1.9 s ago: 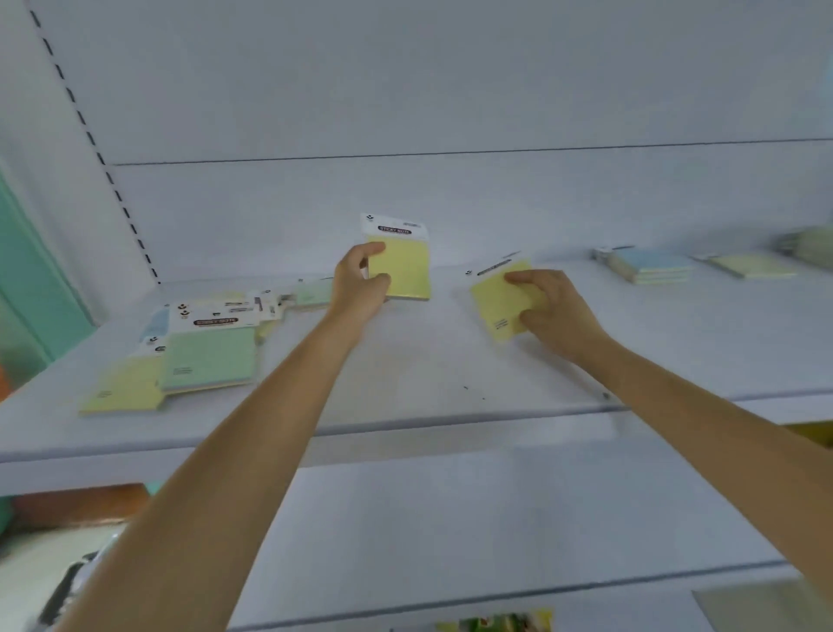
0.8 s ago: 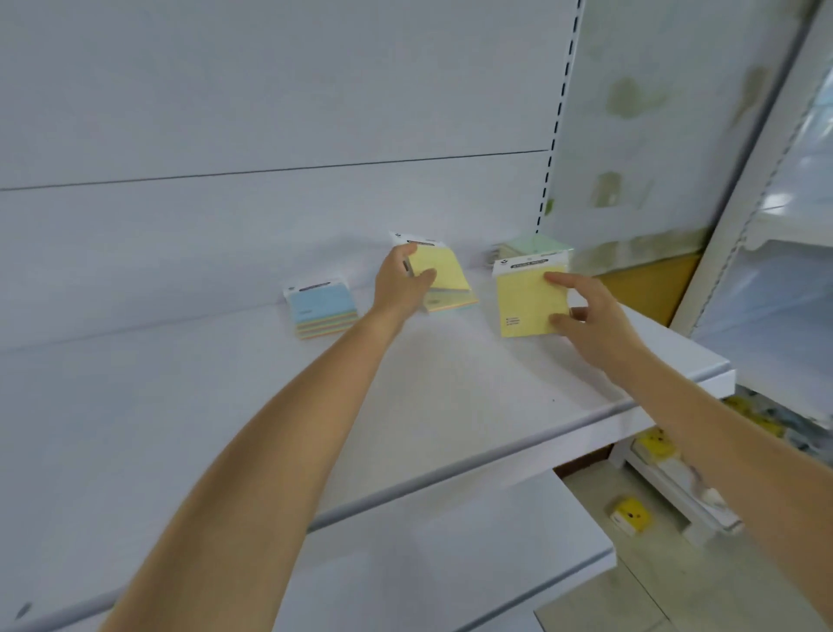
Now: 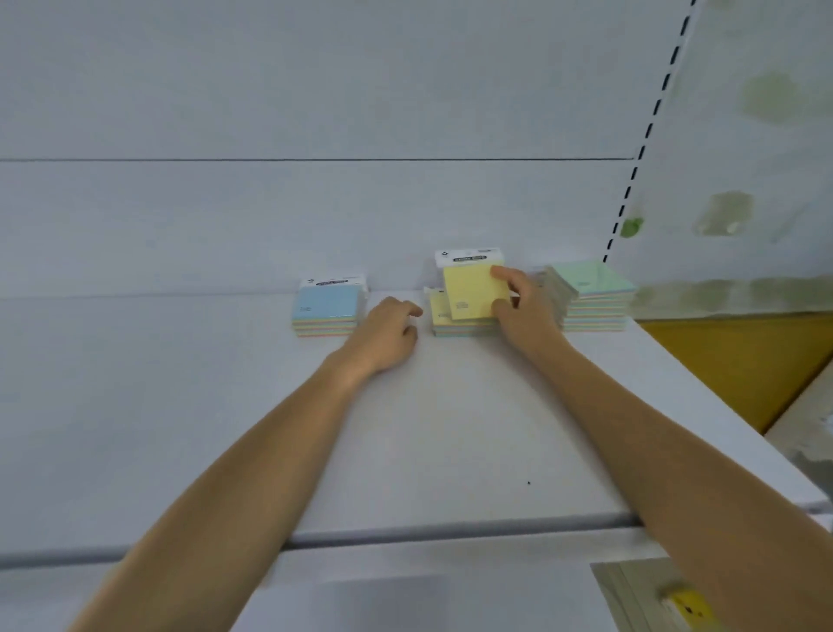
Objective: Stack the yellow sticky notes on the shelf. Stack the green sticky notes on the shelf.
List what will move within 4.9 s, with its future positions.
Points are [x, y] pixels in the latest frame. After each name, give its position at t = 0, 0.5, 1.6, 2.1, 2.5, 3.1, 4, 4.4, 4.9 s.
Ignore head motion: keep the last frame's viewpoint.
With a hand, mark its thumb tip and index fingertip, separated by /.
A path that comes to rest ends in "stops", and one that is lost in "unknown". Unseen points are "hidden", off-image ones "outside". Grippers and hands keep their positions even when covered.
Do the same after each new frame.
yellow sticky note pack: [475, 287] [460, 298] hidden hidden hidden hidden [461, 299] stops
green sticky note pack: outside outside outside outside outside outside [22, 338] [326, 306] [472, 233]
green sticky note pack: outside outside outside outside outside outside [240, 355] [470, 371] [655, 261]
left hand: [407, 324]/[416, 309] [426, 343]/[421, 322] outside outside outside outside outside/[10, 309] [288, 329]/[309, 282] [446, 249]/[453, 210]
right hand: [498, 304]/[492, 272] [457, 318]/[462, 291] outside outside outside outside [211, 406]/[212, 337] [499, 421]/[483, 356] [696, 301]/[690, 252]

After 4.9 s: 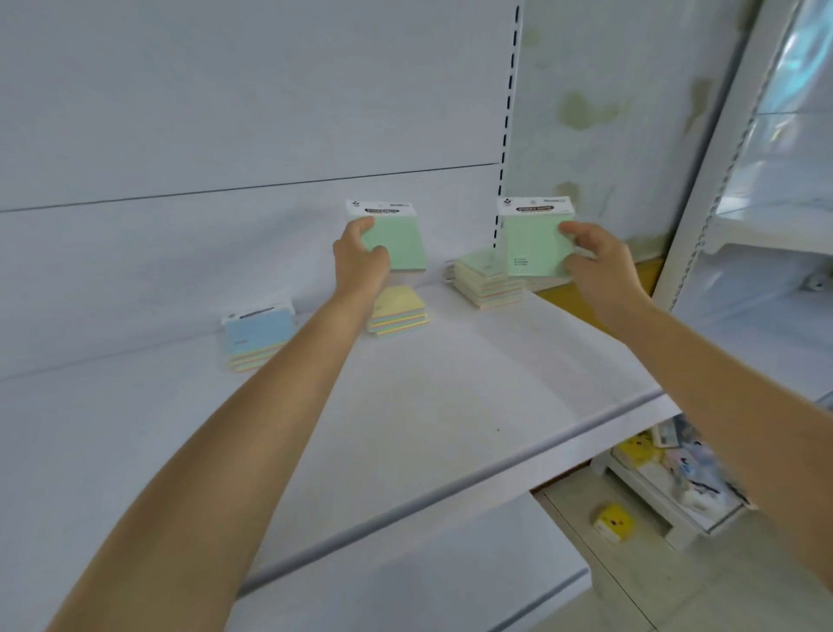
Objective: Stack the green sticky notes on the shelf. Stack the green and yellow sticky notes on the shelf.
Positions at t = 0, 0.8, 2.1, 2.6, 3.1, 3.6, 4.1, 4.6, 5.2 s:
green sticky note pack: [392, 238] [414, 240] [491, 248] stops
green sticky note pack: [536, 238] [477, 256] hidden hidden hidden hidden hidden hidden hidden
left hand: [373, 256]/[369, 221] [402, 257]/[387, 226] [471, 234]/[453, 227] [255, 282]/[238, 256] outside outside outside outside outside
right hand: [572, 261]/[559, 226] [517, 244]/[502, 241] [488, 339]/[466, 322] [340, 380]/[311, 353] outside outside outside outside outside

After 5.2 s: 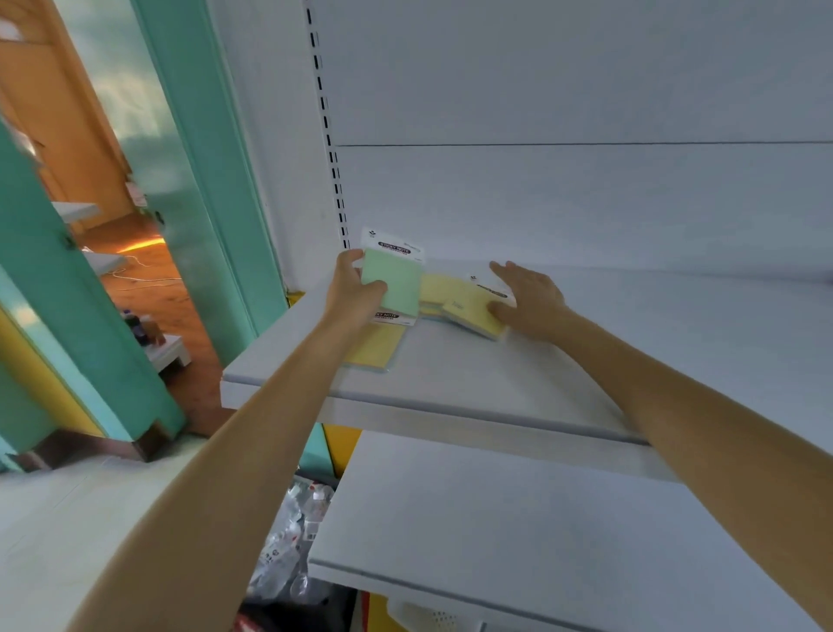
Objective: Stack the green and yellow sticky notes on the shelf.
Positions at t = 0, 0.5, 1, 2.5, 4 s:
green sticky note pack: [392, 278] [401, 275] [691, 267] outside outside
yellow sticky note pack: [476, 308] [472, 307] outside outside outside
left hand: [379, 286]/[363, 252] [389, 285]/[368, 248] [664, 280]/[646, 239] outside outside
right hand: [489, 299]/[495, 263] [491, 316]/[485, 273] outside outside outside

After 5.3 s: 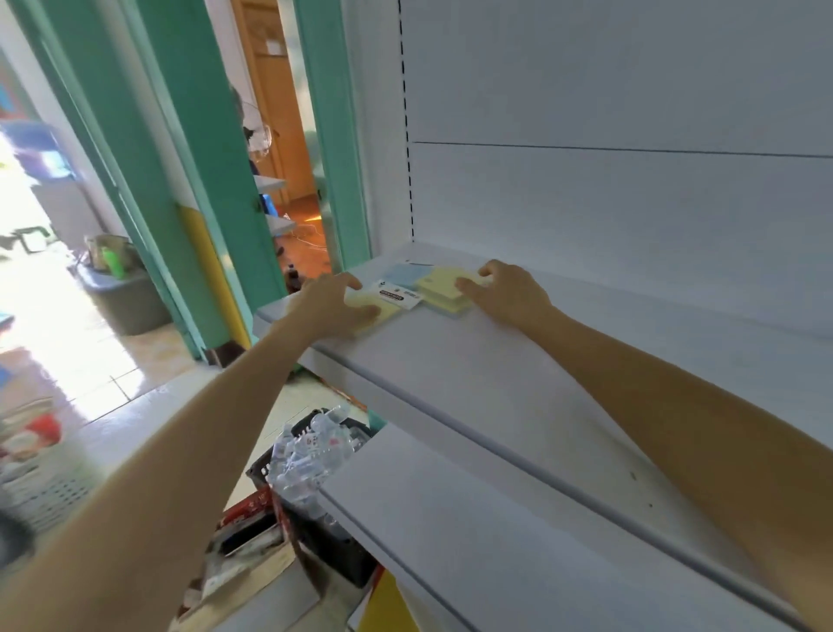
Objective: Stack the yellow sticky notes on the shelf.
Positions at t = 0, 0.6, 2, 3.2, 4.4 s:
yellow sticky note pack: [374, 309] [375, 299] outside outside outside
yellow sticky note pack: [446, 283] [462, 277] outside outside hidden
left hand: [377, 308]/[358, 290] [377, 296]/[376, 262] outside outside outside
right hand: [458, 278]/[480, 274] [472, 294]/[480, 266] unknown

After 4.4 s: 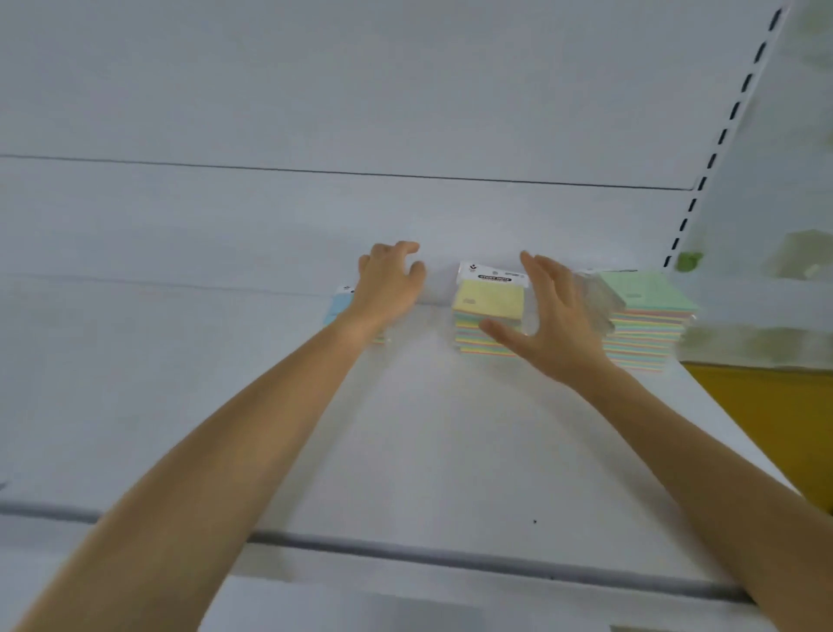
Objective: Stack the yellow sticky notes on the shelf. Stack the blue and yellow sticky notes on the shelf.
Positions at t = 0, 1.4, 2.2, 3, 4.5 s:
blue sticky note pack: outside outside outside outside [357, 296]
yellow sticky note pack: outside outside outside [2, 310] [405, 358]
left hand: [413, 261]/[413, 246] outside outside outside [343, 305]/[353, 289]
right hand: [482, 324]/[524, 253] outside outside [20, 333]/[24, 280] [434, 383]/[424, 332]

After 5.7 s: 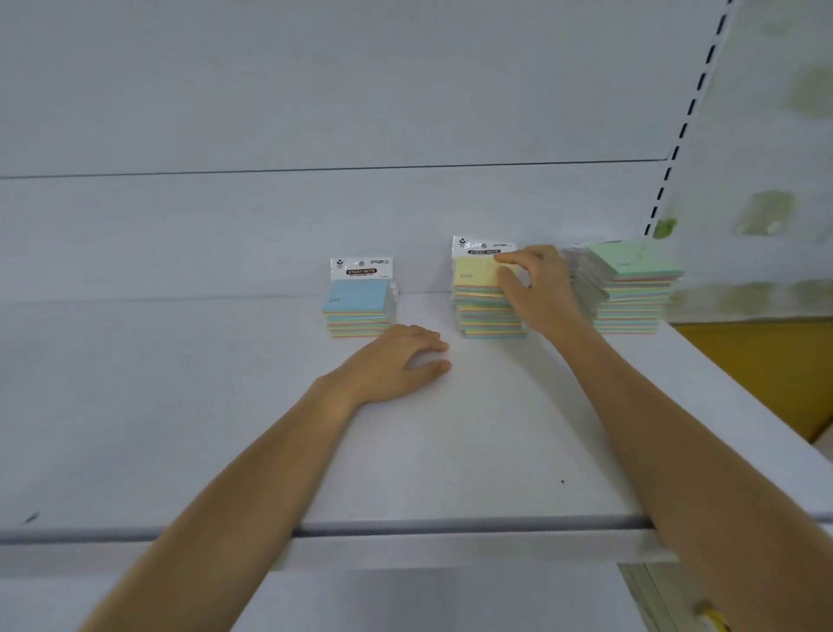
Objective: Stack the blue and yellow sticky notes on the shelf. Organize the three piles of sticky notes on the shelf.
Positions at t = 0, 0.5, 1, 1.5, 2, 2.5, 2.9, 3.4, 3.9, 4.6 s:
left hand: [443, 362]/[447, 343] [405, 291]/[412, 280] [321, 287]/[321, 280] [338, 322]/[338, 285] [344, 329]/[339, 294] [342, 323]/[340, 293] [338, 319]/[337, 293] [338, 313]/[332, 291] [343, 326]/[329, 293] [489, 330]/[458, 297]
right hand: [501, 272]/[495, 258] [447, 280]/[441, 256] [356, 330]/[377, 281] [376, 325]/[378, 294] [377, 328]/[382, 295] [387, 320]/[390, 287] [388, 319]/[391, 298] [385, 311]/[391, 293] [386, 323]/[392, 289] [529, 295]/[544, 257]

